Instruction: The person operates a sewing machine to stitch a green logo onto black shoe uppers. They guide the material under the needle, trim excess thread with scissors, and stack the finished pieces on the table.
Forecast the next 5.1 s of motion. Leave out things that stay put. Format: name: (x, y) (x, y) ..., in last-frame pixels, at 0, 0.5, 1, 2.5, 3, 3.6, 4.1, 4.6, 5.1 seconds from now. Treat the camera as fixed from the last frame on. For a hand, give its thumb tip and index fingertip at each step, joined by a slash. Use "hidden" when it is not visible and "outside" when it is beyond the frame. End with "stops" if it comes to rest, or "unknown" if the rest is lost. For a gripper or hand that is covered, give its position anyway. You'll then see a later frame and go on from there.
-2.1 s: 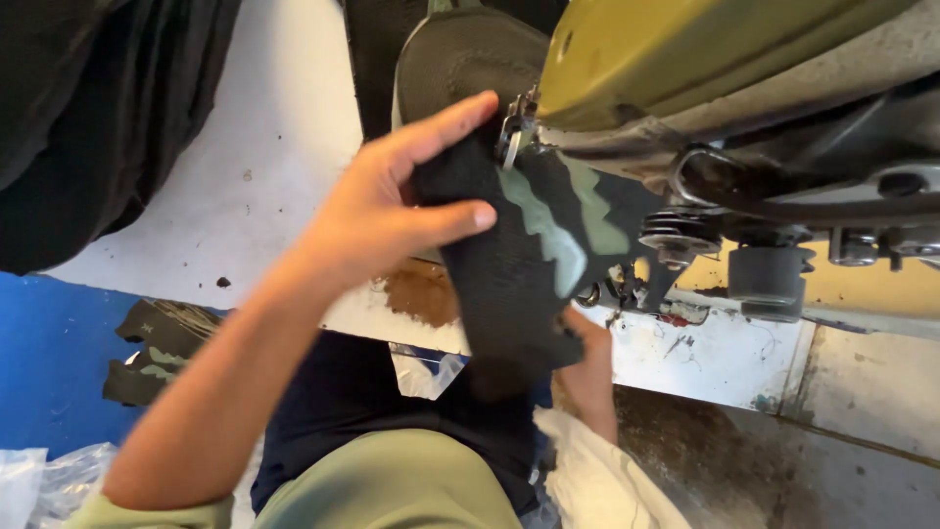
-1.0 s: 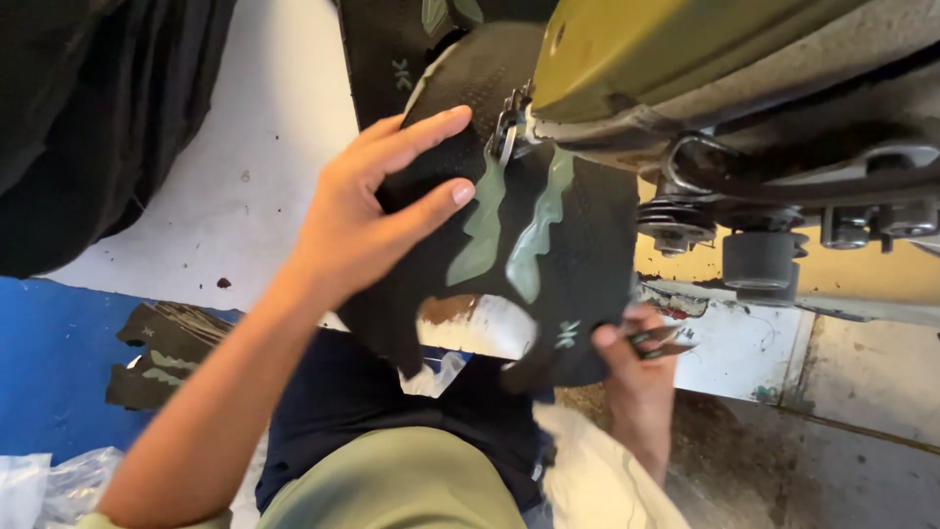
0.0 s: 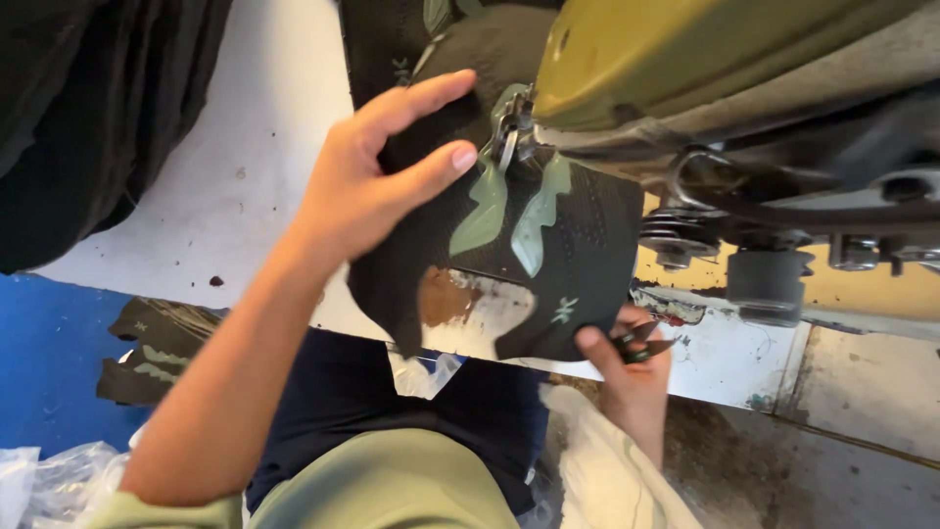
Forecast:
black shoe upper with green trim: (507, 184) (499, 171) (518, 138) (538, 63) (538, 63) (538, 63) (538, 63) (538, 63) (519, 14)
black shoe upper with green trim: hidden hidden hidden hidden (508, 285) (493, 247) (489, 218) (489, 197) (489, 197)
green-handled thread snips: (640, 344) (647, 360) (640, 344) (560, 448) (635, 386) (633, 352) (638, 314) (667, 302) (647, 293)
left hand: (476, 171)/(475, 96) (464, 130)/(460, 46) (481, 110)/(491, 25) unknown
right hand: (587, 334)/(600, 310) (590, 348)/(609, 338) (583, 334)/(592, 320) (518, 447)/(511, 396) (578, 371)/(607, 311) (551, 338)/(595, 271) (560, 298)/(588, 245) (708, 301)/(659, 287) (631, 189)/(647, 175)

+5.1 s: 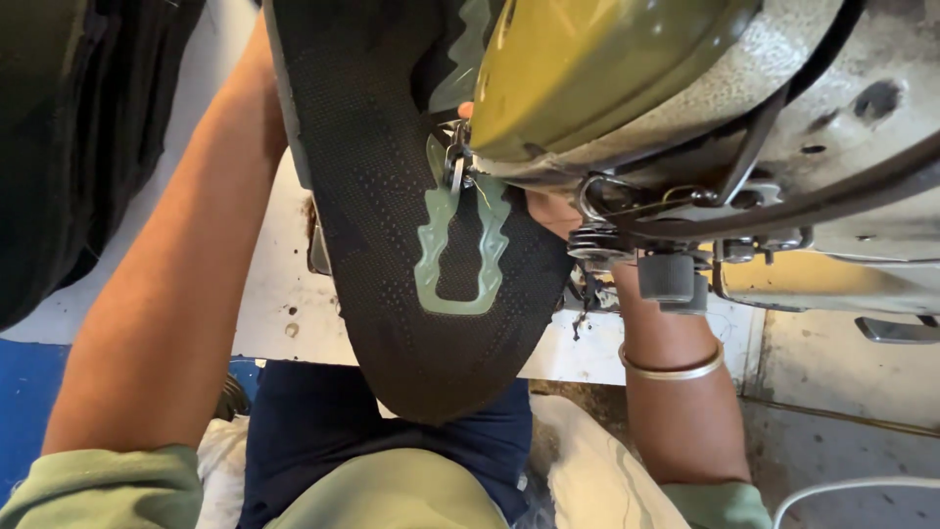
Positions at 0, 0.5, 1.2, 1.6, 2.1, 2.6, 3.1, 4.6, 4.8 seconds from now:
black shoe upper with green trim: (458, 59) (377, 83) stops
black shoe upper with green trim: (448, 213) (456, 208) (454, 206) (445, 198) (446, 187) (452, 183) (449, 175) (499, 231) (487, 229)
green-handled thread snips: (600, 295) (585, 289) (585, 289) (588, 277) (582, 279) (576, 281) hidden (553, 357) (538, 358)
left hand: (389, 25)/(405, 9) (389, 303)/(370, 227) (450, 322)/(416, 237) (462, 309)/(420, 230) (462, 298)/(415, 212) (446, 295)/(417, 192) (458, 271)/(422, 178) (417, 259)/(394, 225) (467, 275)/(430, 209)
right hand: (578, 202)/(592, 189) (552, 294)/(550, 275) (521, 272)/(536, 239) (531, 251)/(542, 220) (538, 240)/(547, 214) (529, 251)/(532, 225) (551, 234)/(563, 208) (506, 324)/(533, 302) (492, 324)/(512, 296)

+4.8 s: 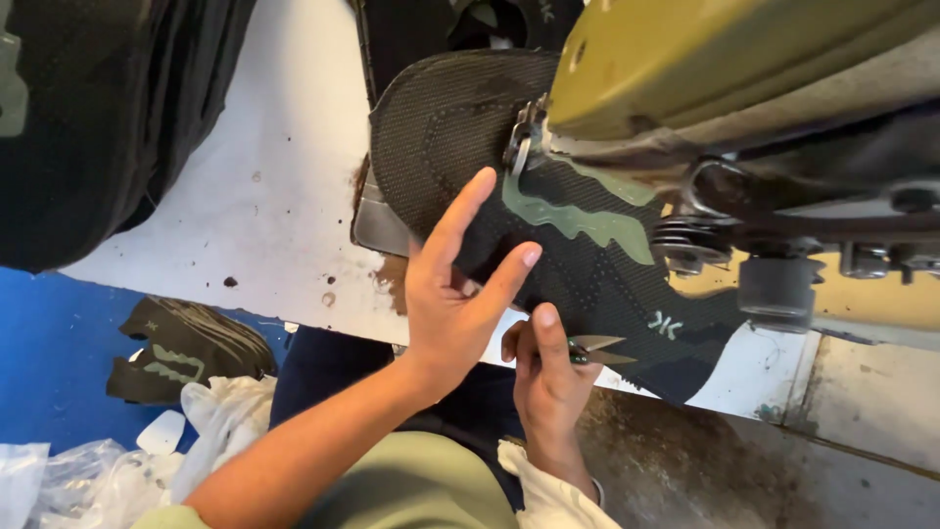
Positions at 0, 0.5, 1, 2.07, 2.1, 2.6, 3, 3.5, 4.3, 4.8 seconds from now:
black shoe upper with green trim: (558, 206) (542, 215) (541, 226) (508, 225) (508, 225) (529, 171) (526, 167) (522, 123) (509, 121) (509, 121)
black shoe upper with green trim: (51, 96) (51, 96) (51, 96) (51, 96) (51, 96) (51, 96) (51, 96) (51, 96) outside (236, 421)
green-handled thread snips: (590, 351) (644, 330) (691, 311) (603, 389) (596, 390) (699, 333) (629, 369) (693, 326) (589, 368) (580, 449)
left hand: (527, 255)/(494, 177) (485, 199)/(508, 91) (484, 228)/(474, 141) (493, 145)/(512, 77) (495, 146)/(514, 79) (483, 141)/(470, 54) (511, 113)/(538, 30) (511, 63)/outside outside (189, 495)/(189, 419)
right hand: (543, 309)/(567, 281) (531, 348)/(524, 339) (643, 311)/(648, 280) (543, 378)/(569, 329) (541, 379)/(563, 330) (654, 316)/(666, 299) (565, 360)/(584, 335) (628, 309)/(648, 292) (573, 361)/(547, 352) (543, 439)/(534, 417)

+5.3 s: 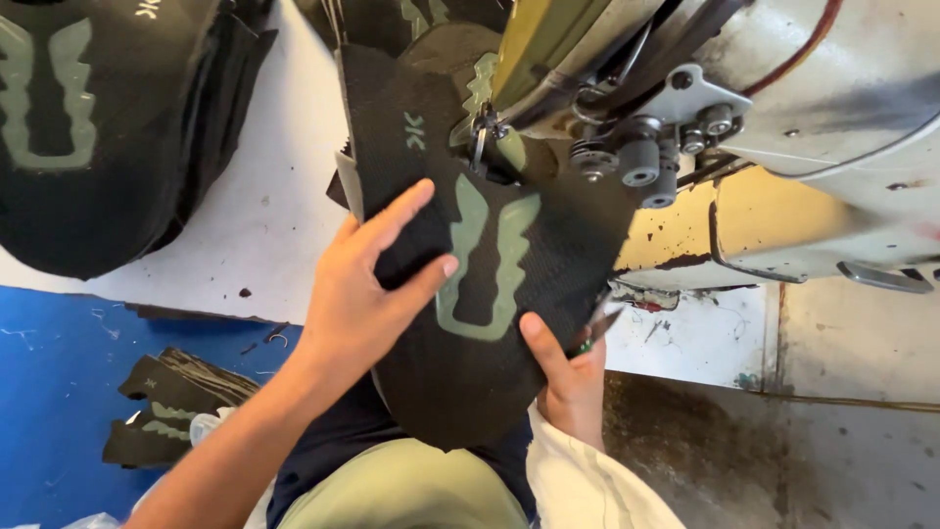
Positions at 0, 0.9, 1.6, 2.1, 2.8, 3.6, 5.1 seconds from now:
black shoe upper with green trim: (463, 73) (463, 73) (464, 95) (476, 49) hidden hidden hidden
black shoe upper with green trim: (477, 242) (456, 220) (458, 191) (458, 191) (457, 181) (461, 176) (468, 161)
green-handled thread snips: (595, 329) (571, 280) hidden hidden (581, 259) (569, 265) hidden
left hand: (449, 269)/(430, 189) (435, 225)/(407, 146) (358, 62)/(384, 88) (358, 16)/(352, 3) (454, 283)/(428, 206) (439, 259)/(427, 170) (461, 209)/(446, 130)
right hand: (531, 324)/(568, 273) (512, 276)/(529, 236) (628, 227)/(608, 238) (585, 195)/(573, 166) (519, 251)/(539, 222) (517, 250)/(535, 227) (592, 206)/(586, 203)

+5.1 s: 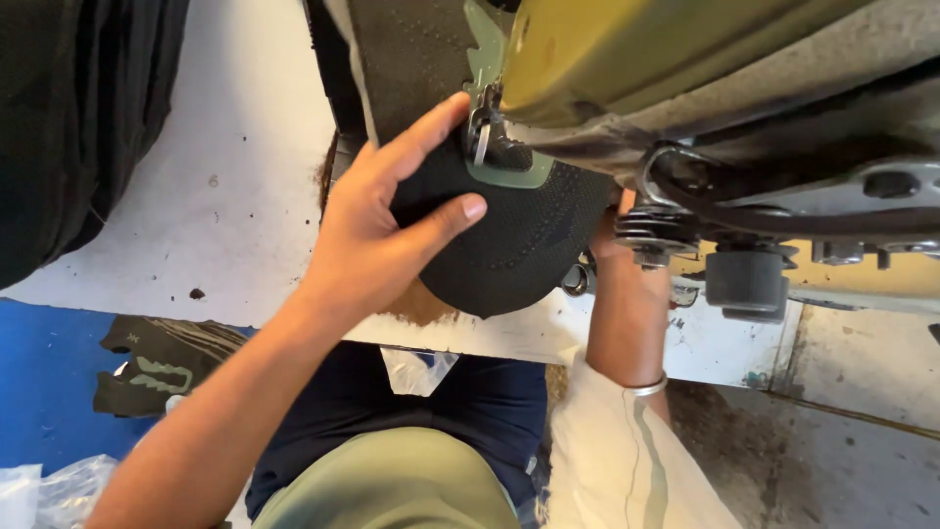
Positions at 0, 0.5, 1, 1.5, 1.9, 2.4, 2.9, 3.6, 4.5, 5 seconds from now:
black shoe upper with green trim: (485, 125) (507, 147) (533, 190) (516, 182) (508, 213) (514, 204) (474, 222) (466, 216) (483, 173) (475, 148)
green-handled thread snips: hidden (583, 273) (603, 348) (511, 357) (534, 357) (564, 357) (599, 356) (580, 368) (607, 345) (644, 294)
left hand: (477, 210)/(460, 101) (449, 183)/(432, 114) (488, 274)/(449, 203) (494, 244)/(441, 133) (453, 193)/(482, 61) (475, 224)/(448, 146) (441, 196)/(458, 106) (454, 155)/(483, 67) (471, 117)/(500, 21) (460, 82)/outside
right hand: (629, 175)/(621, 170) (623, 213)/(619, 223) (552, 307)/(565, 293) (481, 338)/(484, 333) (601, 279)/(602, 267) (633, 255)/(654, 218) (547, 333)/(574, 303) (521, 354)/(555, 298) (546, 331)/(573, 282) (586, 270)/(615, 252)

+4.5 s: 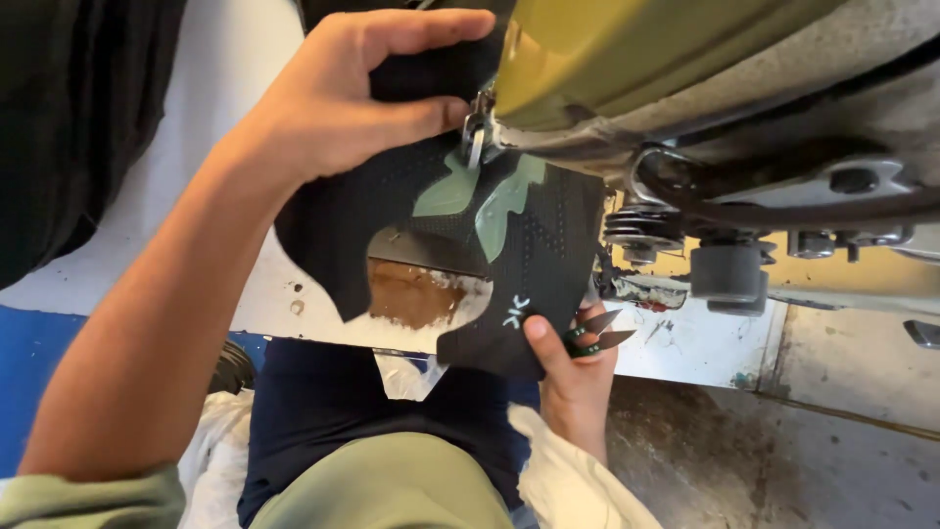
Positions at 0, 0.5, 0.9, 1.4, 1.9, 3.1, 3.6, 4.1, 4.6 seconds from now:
black shoe upper with green trim: (470, 169) (463, 146) (467, 131) (462, 89) (462, 89) (462, 89) (462, 89) (462, 89) (503, 10)
black shoe upper with green trim: outside outside outside outside (166, 472) (469, 240) (461, 222) (472, 188) (472, 188)
green-handled thread snips: (592, 334) (627, 285) (657, 288) (550, 348) (539, 460) (615, 313) (617, 298) (656, 293) (640, 292)
left hand: (457, 113)/(483, 23) (447, 81)/outside (361, 22)/outside outside outside/(68, 462) (432, 272)/(409, 165) (431, 252)/(403, 145) (251, 53)/(243, 30) outside
right hand: (533, 321)/(559, 275) (571, 262)/(599, 245) (617, 276)/(614, 280) (521, 348)/(516, 342) (506, 507)/(478, 433) (537, 300)/(564, 238) (539, 281)/(553, 238) (689, 279)/(652, 266) (642, 111)/(630, 90)

